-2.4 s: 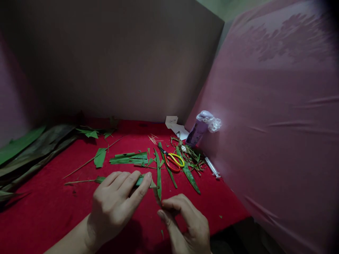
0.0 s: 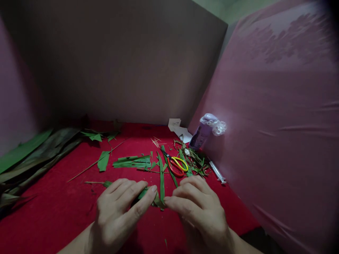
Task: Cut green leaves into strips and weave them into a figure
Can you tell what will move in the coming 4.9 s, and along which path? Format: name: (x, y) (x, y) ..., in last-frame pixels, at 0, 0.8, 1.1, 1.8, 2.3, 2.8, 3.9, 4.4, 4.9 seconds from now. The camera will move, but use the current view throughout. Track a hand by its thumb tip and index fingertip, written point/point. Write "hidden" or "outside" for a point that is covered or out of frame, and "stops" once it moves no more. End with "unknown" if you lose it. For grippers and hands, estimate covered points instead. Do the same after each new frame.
woven green leaf figure: (147, 194) (146, 197) (142, 191) (142, 187) (143, 191) (142, 189) (140, 183) (139, 181) (138, 179)
left hand: (140, 196)/(156, 191) (138, 200)/(155, 198) (136, 194)/(150, 191) (137, 190)/(149, 188) (140, 195)/(151, 190) (136, 194)/(150, 190) (131, 184)/(147, 181) (129, 184)/(145, 179) (129, 184)/(145, 177)
right hand: (180, 204)/(166, 205) (170, 204)/(160, 206) (168, 198)/(155, 197) (163, 193)/(152, 198) (165, 201)/(152, 204) (164, 199)/(158, 203) (166, 198)/(161, 195) (161, 198)/(158, 194) (158, 195)/(157, 194)

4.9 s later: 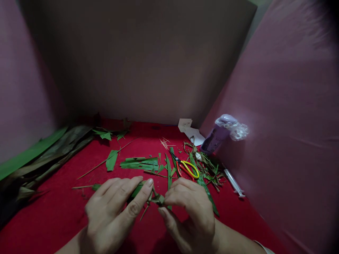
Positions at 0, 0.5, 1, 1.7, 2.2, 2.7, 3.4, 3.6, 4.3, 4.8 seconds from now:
woven green leaf figure: (142, 188) (143, 188) (144, 188) (150, 198) (152, 192) (152, 193) (150, 206) (149, 206) (149, 208) (151, 198)
left hand: (133, 192)/(151, 185) (135, 191)/(152, 185) (138, 190)/(152, 184) (144, 199)/(153, 191) (149, 194)/(156, 190) (150, 196)/(156, 192) (143, 203)/(152, 201) (144, 201)/(152, 200) (144, 202)/(152, 202) (147, 199)/(152, 193)
right hand: (164, 211)/(163, 211) (168, 202)/(163, 208) (168, 202)/(162, 206) (161, 217)/(165, 205) (156, 203)/(157, 199) (161, 203)/(160, 205) (160, 216)/(160, 220) (162, 213)/(159, 216) (151, 220)/(160, 224) (158, 206)/(162, 208)

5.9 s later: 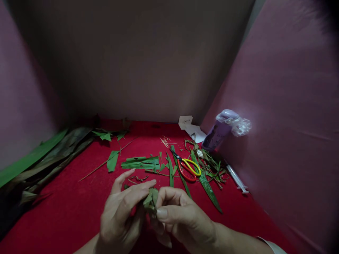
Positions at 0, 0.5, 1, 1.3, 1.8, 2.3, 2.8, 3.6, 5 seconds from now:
woven green leaf figure: (150, 202) (152, 213) (155, 226) (156, 227) (157, 228) (157, 211) (154, 198) (153, 195) (152, 193)
left hand: (145, 199)/(150, 193) (143, 206)/(152, 206) (137, 226)/(151, 221) (139, 224)/(155, 213) (136, 219)/(152, 222) (144, 211)/(154, 208) (146, 197)/(155, 193) (145, 196)/(154, 193) (145, 195)/(152, 190)
right hand: (158, 215)/(161, 213) (165, 234)/(171, 220) (171, 251)/(157, 229) (172, 253)/(163, 231) (170, 253)/(161, 234) (169, 229)/(168, 213) (166, 210)/(167, 202) (165, 211)/(168, 201) (159, 211)/(164, 202)

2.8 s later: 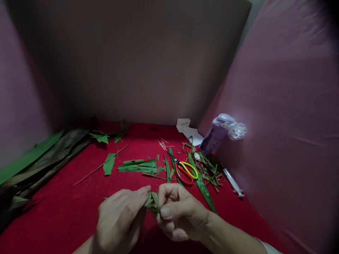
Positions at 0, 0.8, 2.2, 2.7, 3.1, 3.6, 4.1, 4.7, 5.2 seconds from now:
woven green leaf figure: (150, 202) (150, 200) (149, 198) (151, 201) (150, 195) (150, 194) (151, 195) (150, 195) (148, 191)
left hand: (143, 202)/(152, 198) (142, 200)/(151, 197) (142, 199)/(149, 194) (144, 201)/(152, 197) (152, 201)/(156, 201) (152, 200)/(153, 188) (155, 200)/(158, 200) (154, 194)/(156, 195) (153, 189)/(154, 192)
right hand: (163, 215)/(164, 207) (162, 216)/(165, 205) (156, 216)/(161, 206) (156, 203)/(162, 205) (156, 194)/(163, 201) (155, 193)/(163, 200) (157, 194)/(164, 204) (157, 195)/(164, 205) (158, 201)/(160, 210)

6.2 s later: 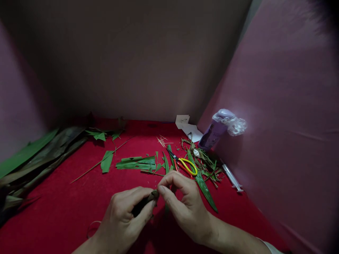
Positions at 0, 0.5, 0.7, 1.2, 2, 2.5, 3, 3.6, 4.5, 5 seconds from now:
woven green leaf figure: (148, 198) (149, 199) (148, 198) (149, 198) (149, 197) (142, 193) (141, 193) (147, 195) stops
left hand: (153, 202)/(157, 204) (153, 205)/(160, 200) (154, 203)/(157, 205) (155, 203)/(160, 210) (150, 201)/(154, 203) (143, 197)/(150, 181) (144, 197)/(152, 182) (151, 197)/(154, 203) (149, 198)/(151, 204) (147, 198)/(149, 203)
right hand: (163, 187)/(161, 195) (163, 191)/(158, 196) (162, 190)/(158, 194) (160, 191)/(159, 197) (159, 192)/(156, 196) (162, 195)/(158, 196) (162, 196)/(156, 198) (159, 189)/(155, 191) (158, 191)/(154, 194) (159, 192)/(152, 195)

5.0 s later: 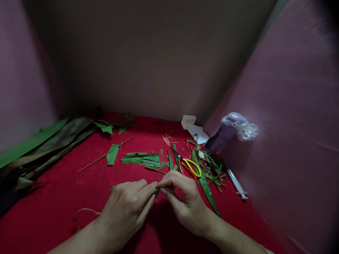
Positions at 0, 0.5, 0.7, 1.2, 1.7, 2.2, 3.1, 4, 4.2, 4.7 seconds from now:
left hand: (151, 193)/(153, 199) (152, 194)/(155, 200) (153, 195)/(156, 200) (156, 186)/(159, 192) (157, 184)/(160, 185) (157, 189)/(163, 185) (163, 191)/(169, 191) (159, 184)/(158, 184) (159, 185)/(158, 181) (158, 186)/(158, 174)
right hand: (164, 189)/(158, 191) (165, 190)/(158, 192) (166, 189)/(160, 192) (165, 185)/(164, 188) (160, 198)/(162, 205) (163, 190)/(164, 192) (166, 182)/(160, 184) (161, 185)/(161, 189) (162, 184)/(160, 190) (163, 189)/(157, 185)

